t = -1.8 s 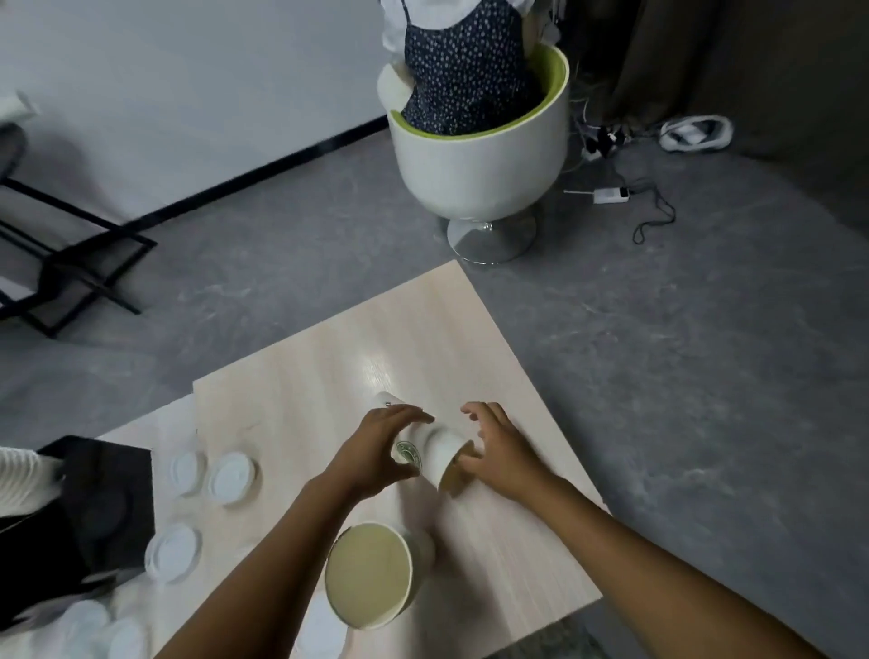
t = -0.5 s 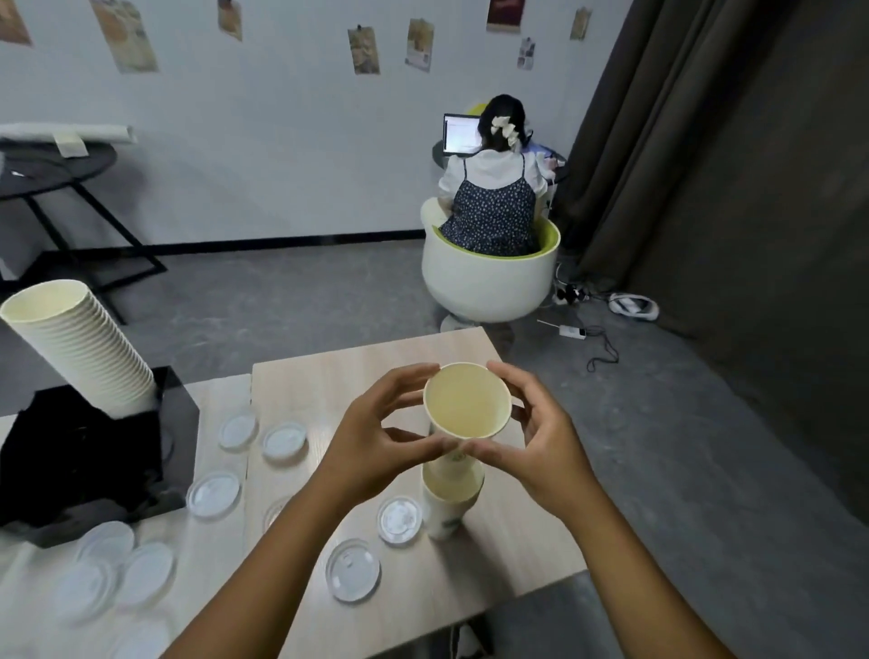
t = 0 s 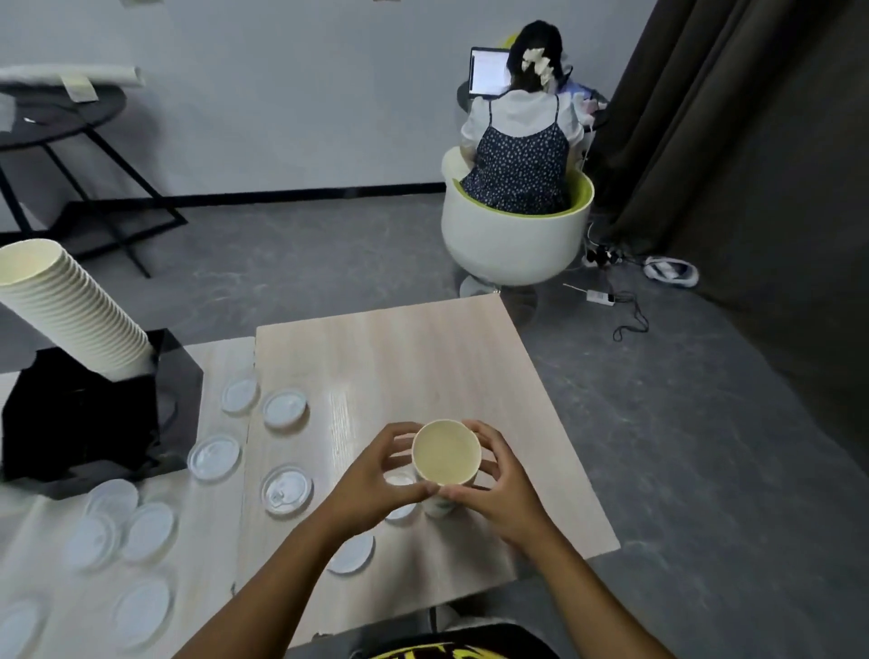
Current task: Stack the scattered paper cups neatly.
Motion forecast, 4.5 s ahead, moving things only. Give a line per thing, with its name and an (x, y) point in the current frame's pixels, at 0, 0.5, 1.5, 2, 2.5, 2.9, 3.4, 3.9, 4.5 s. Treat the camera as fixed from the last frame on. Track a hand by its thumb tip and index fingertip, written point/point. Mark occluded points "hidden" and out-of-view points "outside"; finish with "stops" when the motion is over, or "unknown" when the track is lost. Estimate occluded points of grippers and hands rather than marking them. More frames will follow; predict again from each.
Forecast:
white paper cup: (445, 455) (326, 436) outside outside outside outside outside stops
short stack of paper cups: (440, 500) (244, 487) outside hidden hidden hidden hidden hidden hidden
tall stack of paper cups: hidden outside outside outside outside outside (55, 349) (76, 343) (117, 332)
left hand: (444, 485)/(423, 427) (328, 485)/(274, 424) outside outside outside outside outside outside outside
right hand: (438, 493)/(462, 426) (337, 492)/(338, 394) outside outside outside outside outside outside outside

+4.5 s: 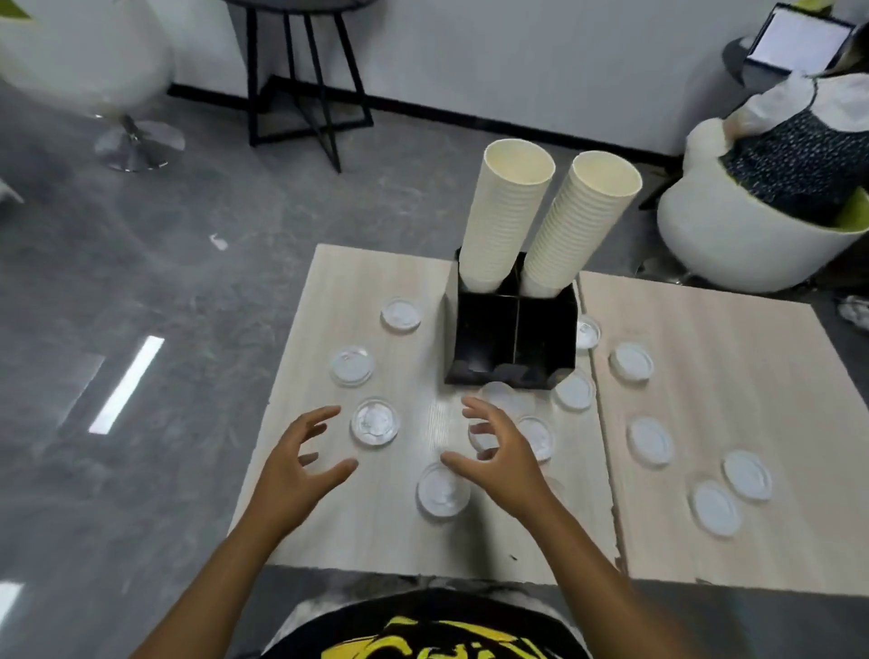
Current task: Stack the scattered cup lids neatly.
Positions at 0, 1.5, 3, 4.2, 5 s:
white plastic cup lid: (352, 365) (352, 365) (366, 371) (371, 427) (367, 431)
white plastic cup lid: (443, 490) (371, 421) (363, 416) hidden hidden
left hand: (356, 463)/(341, 410) (347, 433)/(332, 402) (334, 394)/(314, 366) (361, 451)/(359, 397) (397, 336)/(389, 295)
right hand: (443, 457)/(461, 400) (355, 446)/(377, 397) (355, 392)/(361, 343) (361, 451)/(377, 398) (393, 328)/(425, 314)

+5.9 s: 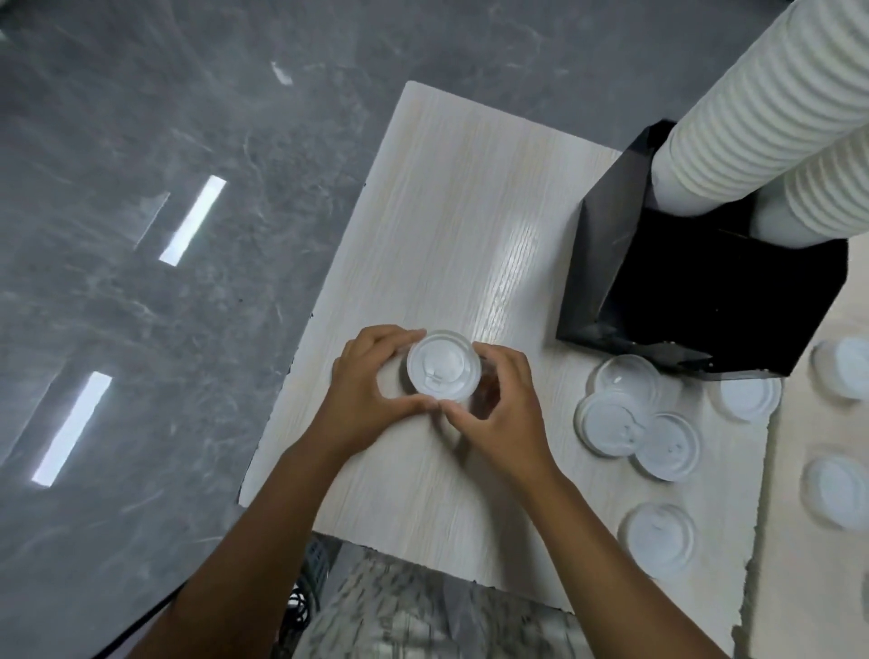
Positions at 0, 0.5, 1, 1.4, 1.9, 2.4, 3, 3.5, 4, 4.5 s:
white plastic cup lid: (443, 365) (455, 381) (455, 381) (455, 381) hidden hidden hidden hidden hidden hidden
white plastic cup lid: (611, 423) (611, 423) (602, 430) (590, 408) (473, 371) (442, 369) stops
white plastic cup lid: (627, 382) (627, 382) (627, 382) (627, 382) (627, 382) (627, 382) (627, 382) (627, 382) (624, 387) (610, 385)
white plastic cup lid: (667, 446) (667, 446) (667, 446) (667, 446) (667, 446) (667, 446) (667, 446) (662, 446) (658, 446) (666, 413)
left hand: (440, 403)/(422, 333) (506, 433)/(488, 353) (596, 458)/(590, 392) (544, 424)/(561, 389) (451, 399)/(427, 350) (418, 387)/(408, 354) (426, 393)/(419, 359) (574, 434)/(577, 384) (635, 439)/(636, 369) (621, 438)/(612, 371)
right hand: (436, 403)/(471, 348) (547, 452)/(595, 404) (589, 454)/(634, 394) (570, 445)/(608, 377) (454, 418)/(485, 329) (431, 410)/(454, 335) (437, 417)/(467, 346) (610, 446)/(660, 392) (647, 473)/(687, 411) (649, 443)/(703, 383)

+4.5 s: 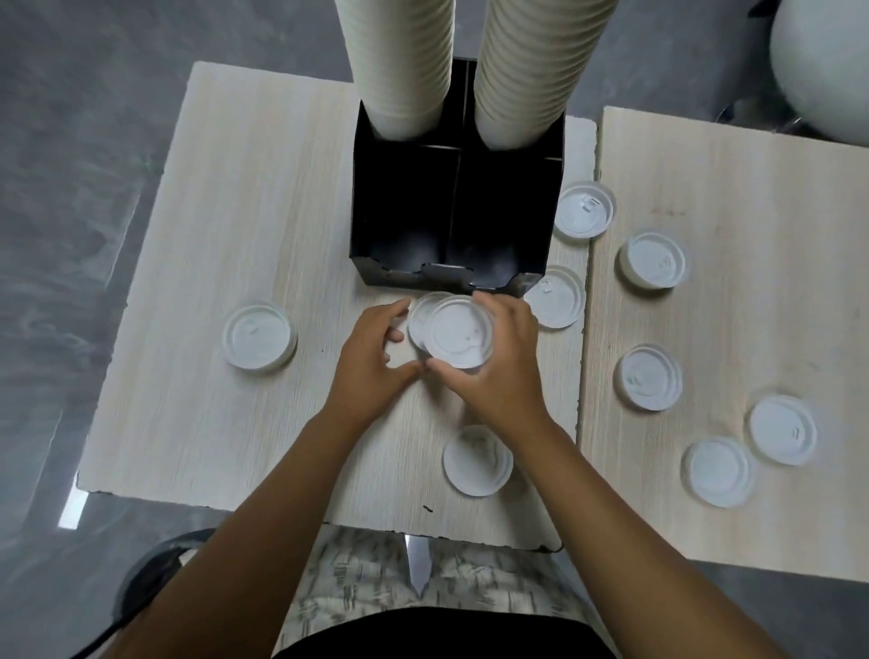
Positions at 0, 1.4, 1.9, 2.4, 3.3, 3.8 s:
white plastic cup lid: (458, 333) (478, 464) (367, 398) (257, 332) (248, 334) (248, 334)
white plastic cup lid: (478, 461) (479, 479) hidden hidden hidden hidden
left hand: (428, 365)/(409, 304) (455, 491)/(462, 433) (340, 436)/(326, 378) (231, 362)/(212, 317) (374, 370)/(362, 300) (597, 340)/(591, 285)
right hand: (431, 362)/(475, 297) (463, 506)/(498, 436) (341, 446)/(383, 357) (213, 370)/(258, 295) (427, 372)/(474, 319) (638, 319)/(697, 279)

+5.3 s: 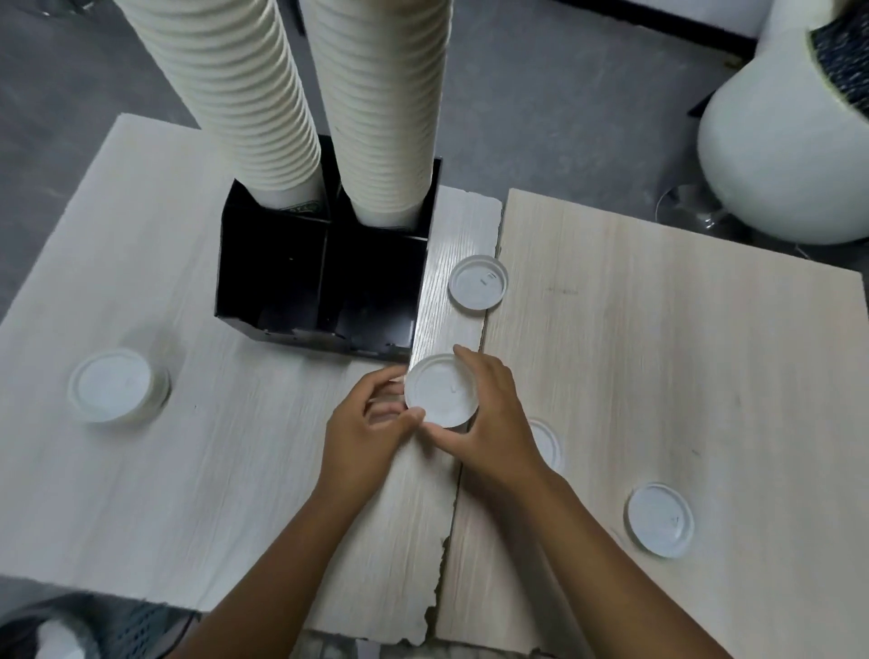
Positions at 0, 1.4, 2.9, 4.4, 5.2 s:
white plastic cup lid: (441, 389) (90, 394) hidden hidden hidden
white plastic cup lid: (605, 556) (605, 556) (587, 553) (661, 517) (619, 504)
white plastic cup lid: (660, 519) (660, 519) (660, 519) (661, 525) (616, 510)
left hand: (417, 413)/(405, 372) (61, 415)/(58, 373) (528, 506)/(537, 435) (592, 506)/(604, 425) (607, 518)/(629, 459)
right hand: (421, 421)/(455, 349) (52, 434)/(99, 365) (576, 553)/(634, 521) (635, 528)/(714, 508) (599, 530)/(667, 490)

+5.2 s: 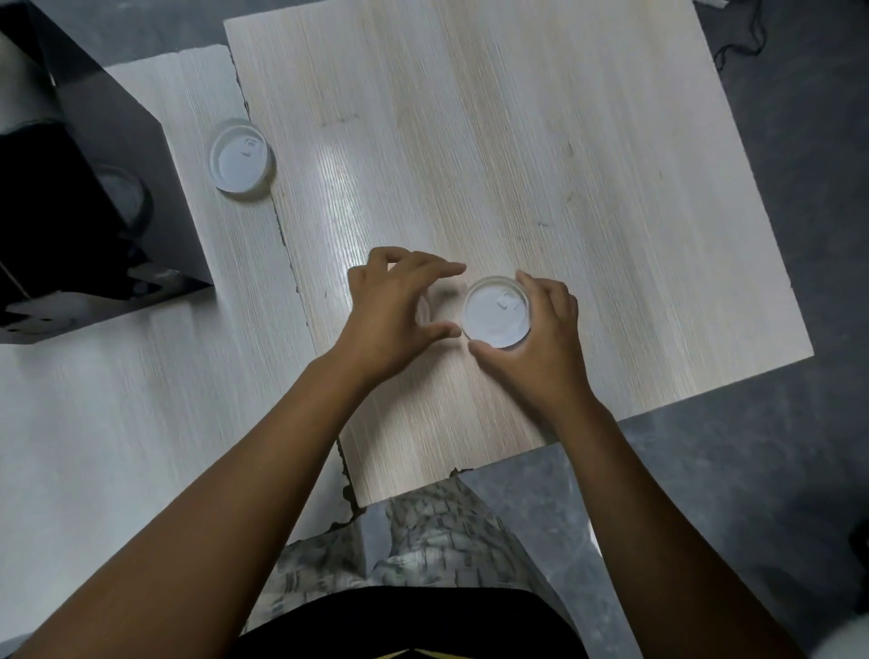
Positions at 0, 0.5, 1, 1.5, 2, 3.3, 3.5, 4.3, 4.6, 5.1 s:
white plastic cup lid: (239, 159) (239, 159) (239, 159) (239, 159) (239, 159) (239, 159) (239, 159) (218, 140) outside outside
white plastic cup lid: (496, 312) (471, 301) (386, 318) (159, 377) outside outside outside outside outside hidden
white plastic cup lid: (497, 319) (482, 309) hidden hidden hidden hidden hidden hidden hidden hidden
left hand: (459, 329)/(457, 264) (379, 345)/(358, 272) (378, 355)/(364, 285) (170, 423)/(121, 347) outside outside (53, 277)/outside (123, 183)/(54, 110) outside outside
right hand: (468, 344)/(520, 275) (447, 343)/(494, 273) (365, 358)/(399, 279) (145, 439)/(165, 322) outside outside (139, 273)/(140, 177) (202, 190)/(226, 100) outside outside

